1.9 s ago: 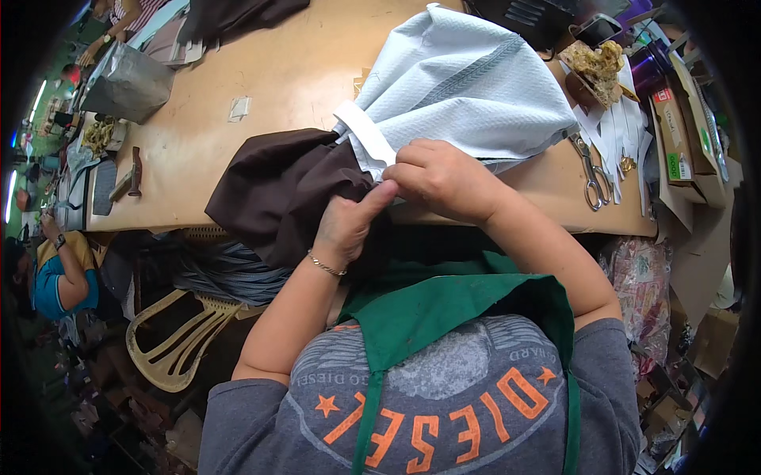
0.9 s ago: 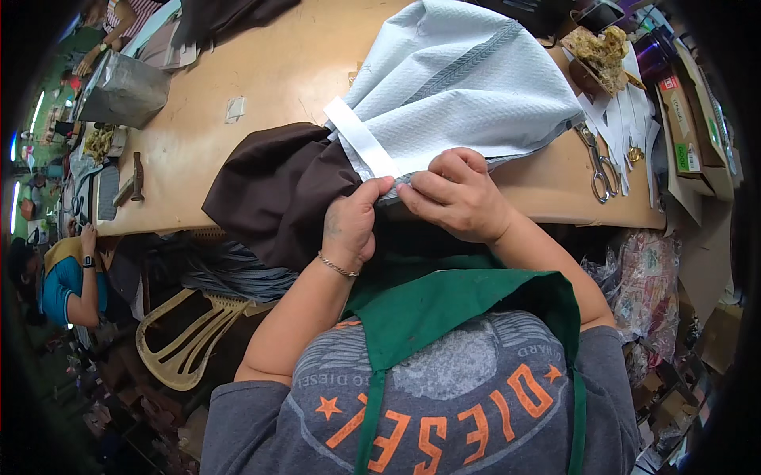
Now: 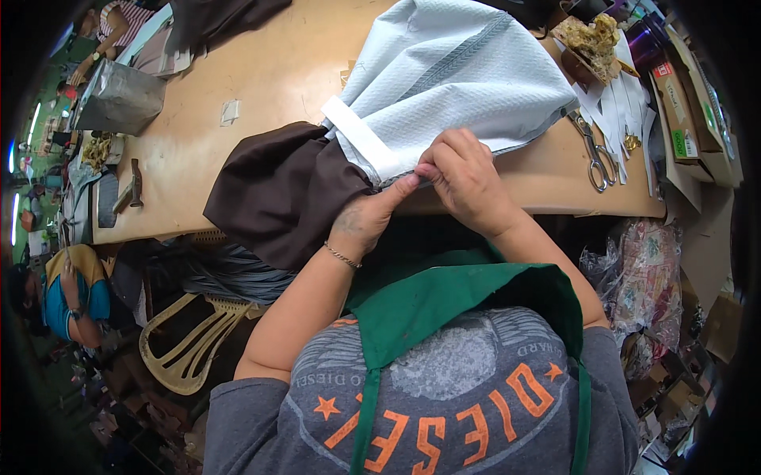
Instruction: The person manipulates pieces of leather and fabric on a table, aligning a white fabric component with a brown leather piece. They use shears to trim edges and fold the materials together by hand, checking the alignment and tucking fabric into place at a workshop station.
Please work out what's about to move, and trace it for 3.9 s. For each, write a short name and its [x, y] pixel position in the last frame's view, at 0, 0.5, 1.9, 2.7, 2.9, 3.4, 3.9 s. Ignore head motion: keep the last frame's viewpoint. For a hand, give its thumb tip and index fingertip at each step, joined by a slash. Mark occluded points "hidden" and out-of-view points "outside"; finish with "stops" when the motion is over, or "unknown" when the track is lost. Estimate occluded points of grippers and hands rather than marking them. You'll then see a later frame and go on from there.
inside-out white bag with brown lining: [400, 114] [403, 122] [380, 110] [373, 115] [378, 131] [383, 125] [380, 125]
left hand: [412, 179]/[412, 159] [398, 194]/[393, 169] [346, 165]/[329, 177] [348, 172]/[324, 161] [338, 240]/[327, 232] [396, 195]/[384, 136] [400, 195]/[388, 134]
right hand: [420, 170]/[428, 164] [435, 175]/[445, 172] [526, 121]/[539, 100] [495, 101]/[488, 100] [509, 106]/[498, 100] [514, 104]/[504, 90] [450, 164]/[437, 152]

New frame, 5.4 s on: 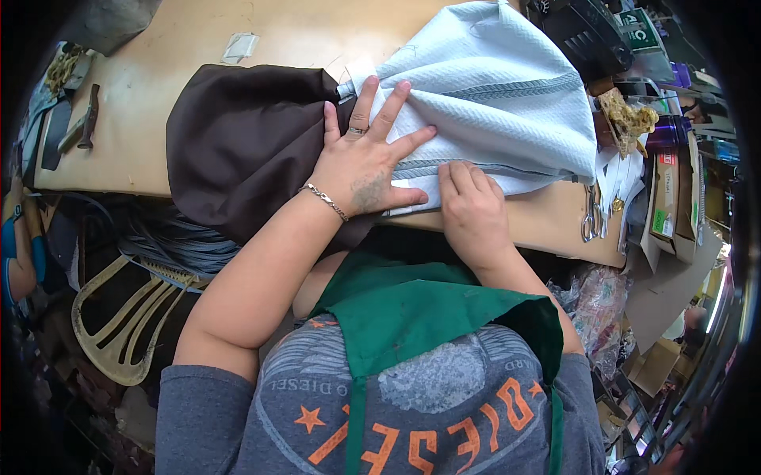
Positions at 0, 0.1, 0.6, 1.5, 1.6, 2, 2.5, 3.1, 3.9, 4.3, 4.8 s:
inside-out white bag with brown lining: [416, 119] [416, 119] [416, 120] [432, 102] [424, 106] [423, 111] [432, 132] [381, 84] [384, 68] [408, 57] [443, 92]
right hand: [447, 192]/[448, 167] [468, 188]/[470, 166] [415, 207]/[411, 170] [489, 195]/[485, 167] [479, 193]/[474, 168] [478, 186]/[477, 165] [402, 10]/[429, 32] [521, 84]/[504, 90] [497, 148]/[494, 151] [395, 120]/[402, 132] [486, 163]/[485, 150]

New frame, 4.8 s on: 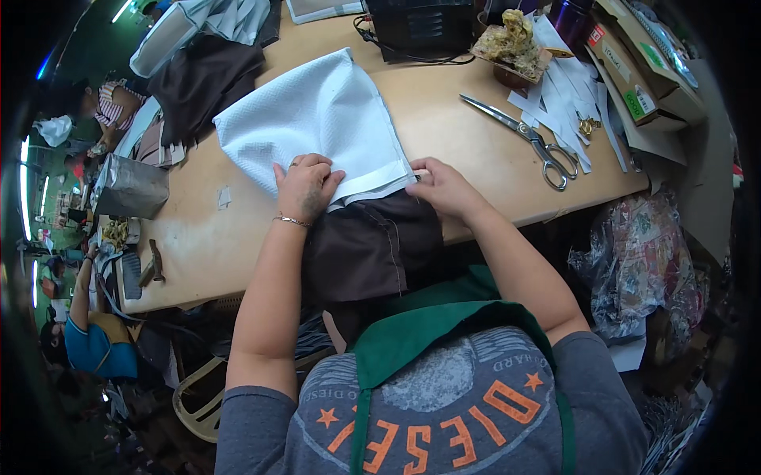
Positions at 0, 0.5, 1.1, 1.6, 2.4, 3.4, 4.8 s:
inside-out white bag with brown lining: [342, 160] [322, 169] [317, 170] [306, 179] [305, 180] [314, 189] [343, 219]
left hand: [337, 175]/[327, 178] [408, 242]/[392, 251] [382, 247]/[367, 266] [411, 265]/[413, 291] [347, 235]/[342, 223] [326, 230]/[312, 221] [344, 250]/[347, 235]
right hand: [408, 188]/[408, 176] [378, 213]/[383, 213] [384, 236]/[392, 228] [401, 249]/[390, 240] [375, 271]/[377, 260] [366, 331]/[356, 315] [471, 153]/[476, 135]

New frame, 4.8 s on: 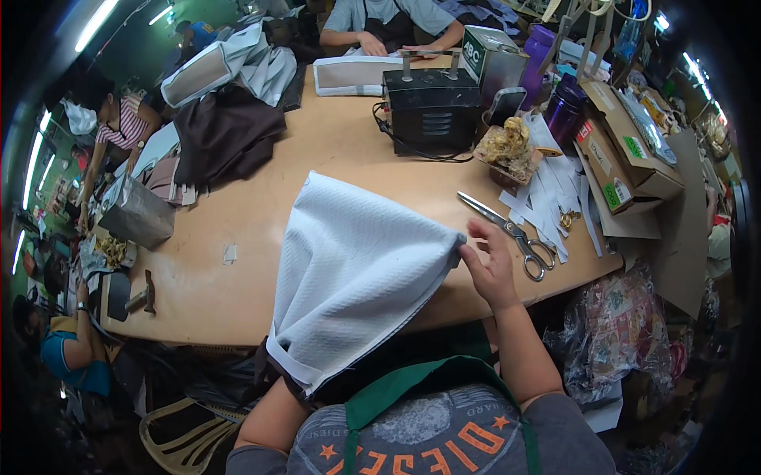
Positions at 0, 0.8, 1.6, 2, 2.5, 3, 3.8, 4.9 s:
inside-out white bag with brown lining: [342, 297] [343, 262] [352, 257] [347, 258] [347, 260] [345, 270] [344, 283] [305, 257]
left hand: [342, 324]/[344, 311] [376, 288]/[370, 264] [381, 294]/[375, 270] [370, 302]/[370, 276] [353, 339]/[364, 300] [353, 322]/[361, 314] [358, 342]/[352, 328] [299, 291]/[282, 276]
right hand: [462, 250]/[469, 234] [397, 295]/[384, 286] [389, 339]/[368, 332] [390, 311]/[373, 302] [386, 323]/[369, 313] [379, 343]/[361, 328] [369, 336]/[366, 326] [355, 268]/[351, 255]

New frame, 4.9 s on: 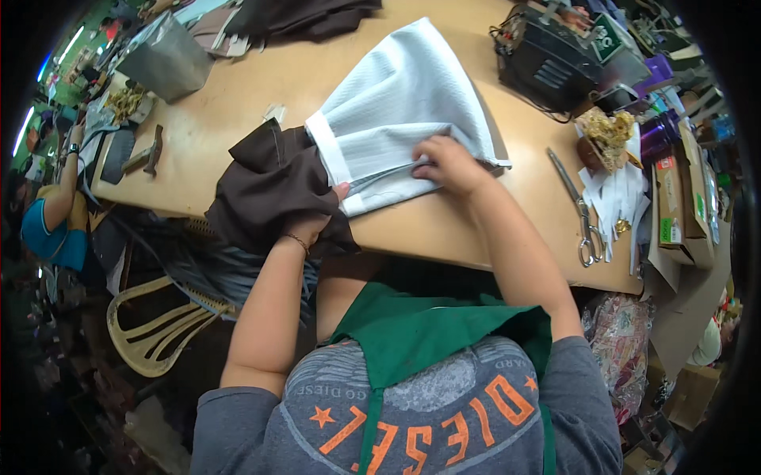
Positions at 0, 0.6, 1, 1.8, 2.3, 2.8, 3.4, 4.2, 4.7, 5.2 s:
inside-out white bag with brown lining: [369, 142] [372, 154] [370, 158] [378, 149] [379, 141] [393, 152] [401, 148] [390, 161] stops
left hand: [352, 178]/[331, 157] [365, 212]/[348, 190] [363, 214]/[347, 179] [362, 215]/[349, 168] [356, 215]/[342, 175] [393, 204]/[375, 185] [413, 189]/[395, 177] [389, 232]/[371, 205] [390, 237]/[365, 196] [401, 228]/[382, 198]
right hand: [418, 174]/[419, 159] [376, 222]/[373, 214] [387, 223]/[384, 202] [374, 232]/[373, 207] [399, 215]/[414, 190] [406, 217]/[419, 193] [418, 212]/[424, 195] [423, 214]/[436, 191] [426, 211]/[439, 189] [426, 223]/[424, 203]

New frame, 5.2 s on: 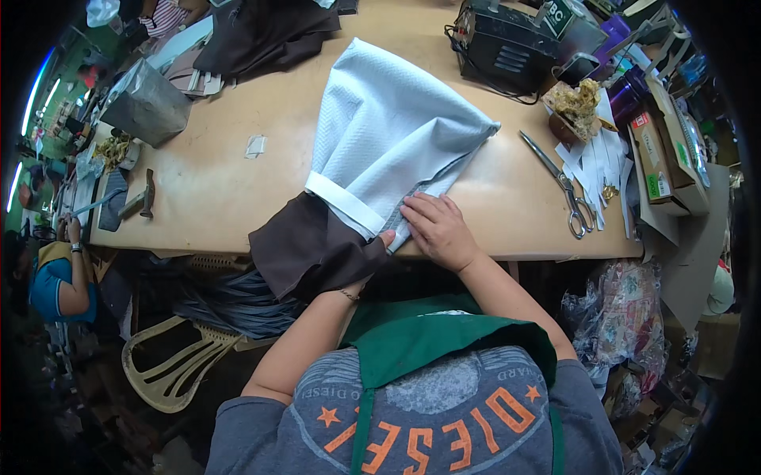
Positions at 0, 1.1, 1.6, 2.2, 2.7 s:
inside-out white bag with brown lining: [371, 169] [369, 201] [369, 206] [359, 205] [420, 197]
left hand: [390, 233]/[369, 209] [311, 355]/[321, 339] [319, 172]/[315, 126] [383, 203]/[377, 177] [480, 258]/[471, 207]
right hand: [413, 225]/[409, 206] [457, 158]/[473, 151] [451, 167]/[492, 147] [462, 142]/[491, 129] [502, 186]/[466, 181]

